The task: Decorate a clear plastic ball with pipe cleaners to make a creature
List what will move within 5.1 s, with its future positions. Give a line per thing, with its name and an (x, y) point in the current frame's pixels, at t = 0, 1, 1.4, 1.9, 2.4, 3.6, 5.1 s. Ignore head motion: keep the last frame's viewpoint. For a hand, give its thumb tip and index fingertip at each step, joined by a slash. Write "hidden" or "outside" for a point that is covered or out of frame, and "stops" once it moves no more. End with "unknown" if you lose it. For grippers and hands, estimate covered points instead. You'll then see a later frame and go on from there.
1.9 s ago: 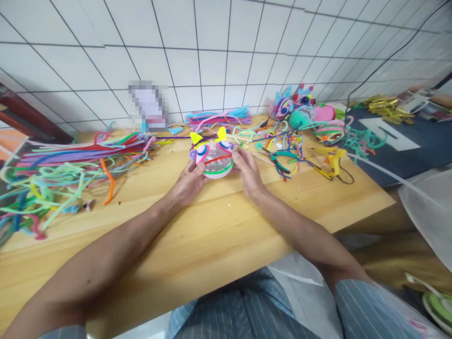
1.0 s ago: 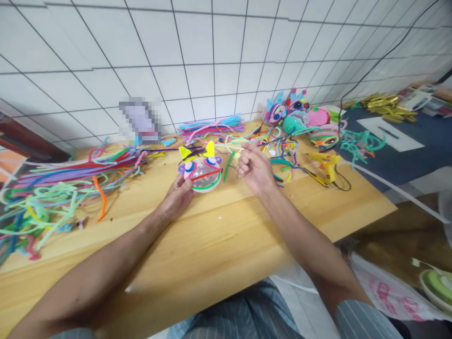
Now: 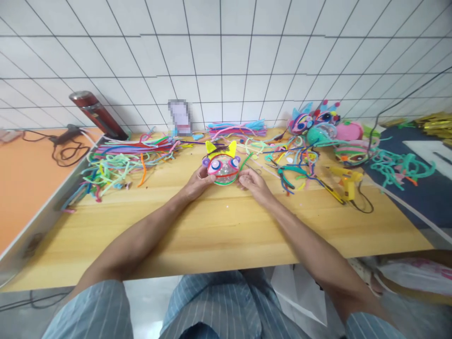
clear ball creature with yellow ears: (223, 168) (196, 150) (202, 157) (210, 161) (212, 166) (214, 165) (216, 167)
left hand: (216, 176)/(220, 161) (192, 165)/(202, 142) (184, 161)/(205, 154) (195, 169)/(209, 162) (204, 178)/(215, 160) (202, 169)/(211, 158) (216, 183)/(209, 172)
right hand: (239, 174)/(239, 176) (240, 158)/(242, 159) (230, 155)/(228, 149) (229, 159)/(231, 164) (222, 171)/(222, 163) (226, 166)/(224, 164) (222, 178)/(228, 170)

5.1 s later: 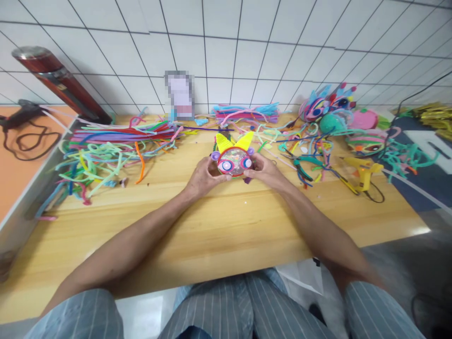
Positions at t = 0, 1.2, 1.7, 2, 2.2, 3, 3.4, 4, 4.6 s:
clear ball creature with yellow ears: (234, 160) (240, 140) (229, 145) stops
left hand: (232, 179)/(221, 165) (237, 153)/(228, 137) (225, 159)/(217, 145) (224, 161)/(219, 145) (225, 160)/(219, 144) (224, 160)/(217, 144) (211, 142)/(212, 141) (199, 132)/(196, 140) (219, 161)/(216, 148)
right hand: (241, 172)/(243, 163) (246, 150)/(246, 141) (235, 157)/(236, 149) (235, 155)/(235, 149) (235, 155)/(235, 149) (239, 155)/(237, 142) (258, 138)/(261, 127) (251, 159)/(249, 150) (238, 162)/(236, 145)

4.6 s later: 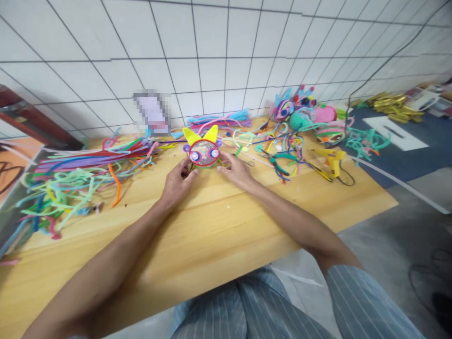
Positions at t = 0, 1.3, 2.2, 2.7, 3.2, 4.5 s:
green and pink pipe cleaner creature: (312, 118) (312, 118) (329, 119) stops
left hand: (198, 170)/(195, 158) (225, 197)/(217, 208) (224, 201)/(214, 220) (223, 202)/(212, 223) (222, 201)/(211, 223) (220, 204)/(211, 225)
right hand: (217, 168)/(214, 153) (218, 182)/(214, 180) (299, 124)/(317, 112) unknown

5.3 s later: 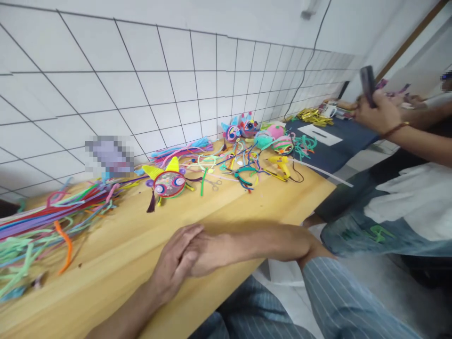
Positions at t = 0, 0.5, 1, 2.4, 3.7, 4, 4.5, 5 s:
left hand: (194, 248)/(202, 232) (199, 228)/(195, 242) (193, 236)/(200, 235) (192, 229)/(200, 230) (197, 230)/(199, 238) (198, 229)/(204, 227) (208, 231)/(211, 234) (210, 230)/(209, 237)

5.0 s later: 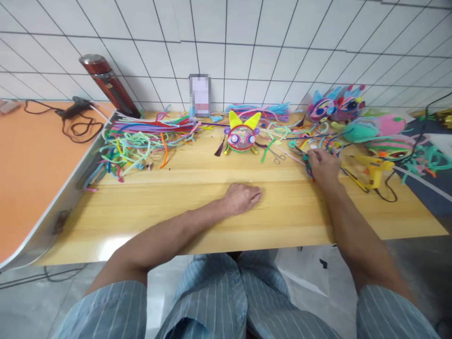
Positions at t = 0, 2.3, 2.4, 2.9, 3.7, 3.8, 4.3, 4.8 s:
left hand: (259, 195)/(254, 200) (235, 159)/(227, 136) (235, 159)/(227, 137) (236, 159)/(227, 136) (236, 157)/(230, 137) stops
right hand: (309, 153)/(306, 156) (244, 154)/(250, 134) stops

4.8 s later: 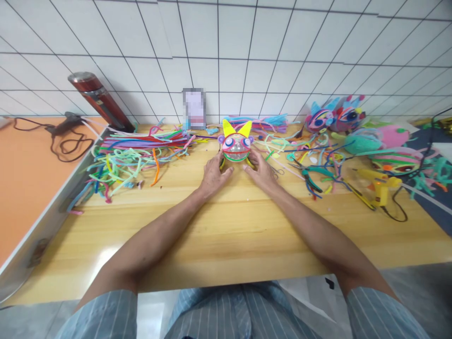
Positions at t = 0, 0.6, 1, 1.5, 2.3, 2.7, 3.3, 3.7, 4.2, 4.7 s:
left hand: (231, 169)/(226, 149) (232, 171)/(226, 151) (230, 171)/(224, 150) (229, 171)/(223, 150) (223, 165)/(219, 152) (258, 216)/(269, 207) (241, 211)/(250, 206) (240, 212)/(251, 204) (242, 213)/(252, 206) (246, 220)/(253, 204)
right hand: (242, 167)/(246, 149) (242, 167)/(246, 149) (244, 165)/(248, 150) (244, 166)/(246, 150) (253, 165)/(246, 165) (231, 214)/(224, 217) (235, 223)/(234, 228) (233, 221)/(233, 224) (235, 222)/(236, 227) (241, 219)/(241, 225)

